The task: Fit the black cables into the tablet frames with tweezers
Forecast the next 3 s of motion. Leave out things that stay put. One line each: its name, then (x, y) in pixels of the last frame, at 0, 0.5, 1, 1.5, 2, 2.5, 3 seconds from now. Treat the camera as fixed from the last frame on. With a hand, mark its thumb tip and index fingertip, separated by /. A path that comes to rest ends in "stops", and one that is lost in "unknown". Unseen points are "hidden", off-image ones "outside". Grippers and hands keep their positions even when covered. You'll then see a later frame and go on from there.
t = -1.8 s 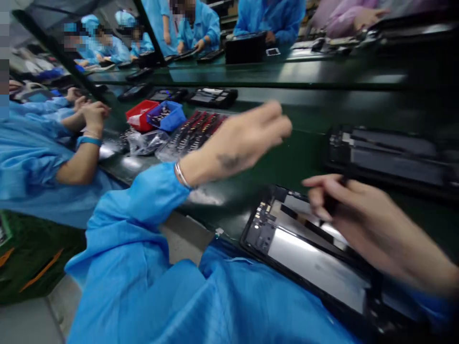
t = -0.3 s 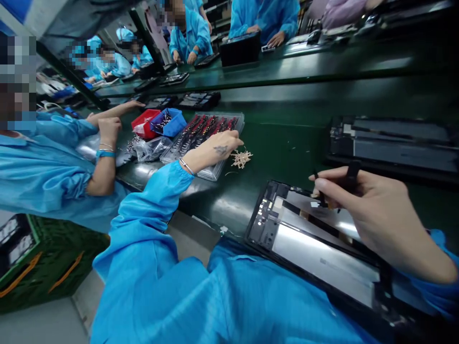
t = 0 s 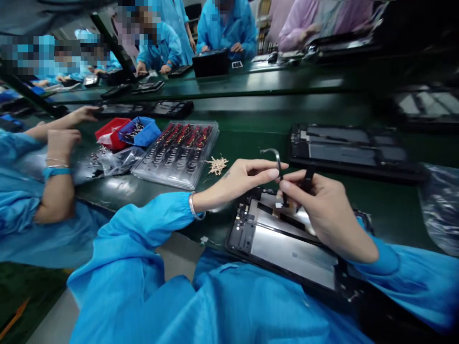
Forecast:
black tweezers: (308, 181) (331, 166) (320, 177) (360, 207) (366, 217) stops
black flex cable: (278, 164) (296, 172) (290, 157) (303, 200) (315, 210) stops
left hand: (279, 168)/(280, 172) (301, 184)/(283, 191) (318, 175)/(296, 161) (277, 198)/(289, 174) (281, 215)/(292, 200) (286, 220)/(296, 208) (287, 220)/(291, 210)
right hand: (278, 182)/(280, 185) (300, 164)/(297, 169) (290, 185)/(289, 190) (326, 204)/(329, 210) (335, 214)/(338, 220) (338, 213)/(338, 217) (340, 213)/(337, 217)

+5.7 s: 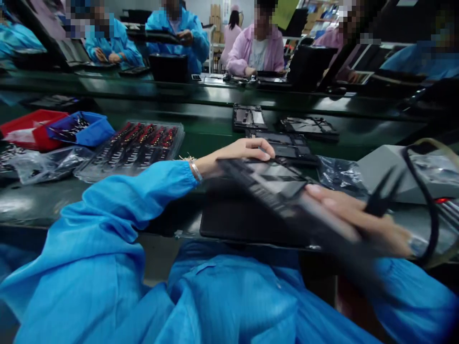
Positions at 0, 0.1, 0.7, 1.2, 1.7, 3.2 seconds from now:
black tweezers: (380, 199) (407, 221) (356, 197) (347, 197) (336, 204) (262, 228)
black tablet frame: (294, 205) (361, 135) (306, 168) (300, 176) (297, 181) (256, 215)
left hand: (273, 156)/(271, 155) (278, 140)/(267, 154) (276, 154)/(254, 167) (268, 170)/(256, 171) (261, 174)/(257, 174) (208, 186)/(210, 177)
right hand: (310, 209)/(300, 192) (347, 187)/(357, 161) (319, 179)/(317, 167) (318, 178)/(317, 169) (312, 187)/(313, 179) (256, 241)/(240, 229)

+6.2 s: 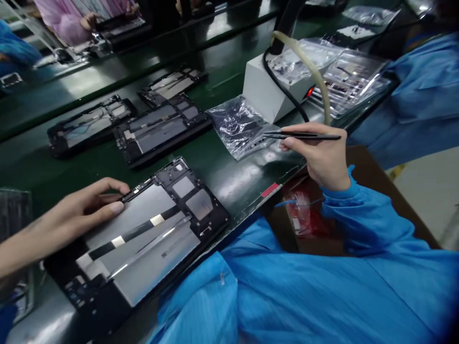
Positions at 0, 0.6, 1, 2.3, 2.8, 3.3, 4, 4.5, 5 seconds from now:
black tweezers: (303, 136) (275, 134) (280, 132) outside outside (333, 157) (143, 174) (140, 177) (138, 178)
black tablet frame: (143, 244) (157, 234) (157, 234) hidden hidden (168, 242) stops
left hand: (125, 198)/(124, 191) (143, 195)/(146, 189) (142, 194)/(146, 190) (367, 158)/(362, 154) (398, 176)/(406, 138) (129, 212)/(139, 204) (139, 212)/(152, 206) stops
right hand: (281, 140)/(283, 130) (255, 140)/(254, 138) (258, 137)/(258, 136) outside outside unknown

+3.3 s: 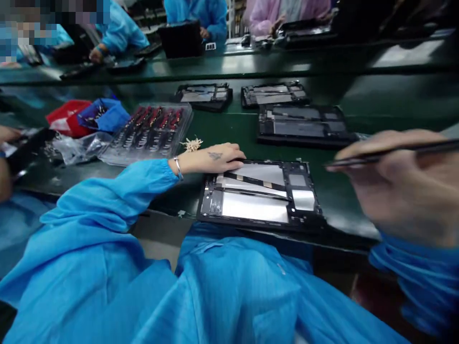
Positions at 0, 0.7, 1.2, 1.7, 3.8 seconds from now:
black tweezers: outside (287, 144) (284, 145) (284, 145) (243, 146)
left hand: (242, 162)/(243, 162) (248, 167)/(250, 170) (247, 167)/(250, 170) (247, 167)/(250, 171) (178, 102)/(183, 100)

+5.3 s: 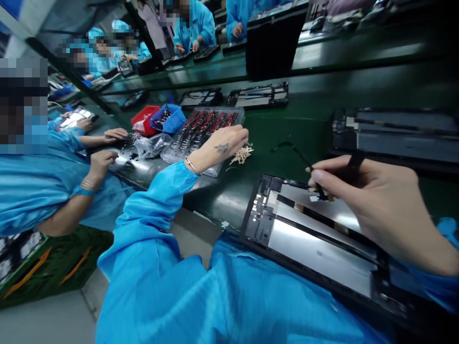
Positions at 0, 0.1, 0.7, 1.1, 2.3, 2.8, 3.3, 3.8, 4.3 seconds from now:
black tweezers: (351, 167) (351, 167) (400, 148) (428, 149) hidden (423, 184) (378, 180) (414, 209) (420, 213)
black flex cable: (301, 158) (306, 159) (337, 153) (343, 161) hidden (320, 195) (330, 143) (337, 194) (349, 204)
left hand: (244, 139)/(245, 142) (236, 144)/(242, 144) (351, 166)/(323, 178) (356, 149)/(341, 146) (222, 227)/(224, 226) (306, 208)/(285, 196) (359, 156)/(343, 166) (301, 183)/(304, 182) (312, 198)/(322, 196)
right hand: (315, 173)/(311, 176) (312, 174)/(311, 175) (342, 153)/(337, 147) (354, 149)/(348, 161) unknown

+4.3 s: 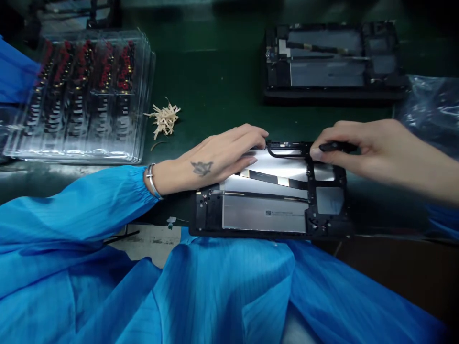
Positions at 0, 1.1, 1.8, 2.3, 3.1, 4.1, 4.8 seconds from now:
black tweezers: (337, 147) (343, 143) (322, 149) (318, 149) (316, 258) hidden outside
black tablet frame: (271, 189) (271, 189) (271, 189) (271, 189) (269, 181) hidden (374, 139)
black flex cable: (285, 155) (289, 152) (285, 153) (288, 154) (299, 145) hidden hidden
left hand: (253, 160)/(263, 153) (257, 163)/(261, 155) (254, 159)/(269, 150) (264, 157)/(278, 150) (294, 136)/(286, 139) unknown
right hand: (307, 154)/(309, 155) (308, 149)/(311, 155) (305, 153)/(309, 158) (305, 152)/(309, 157) (293, 268)/(284, 217) unknown

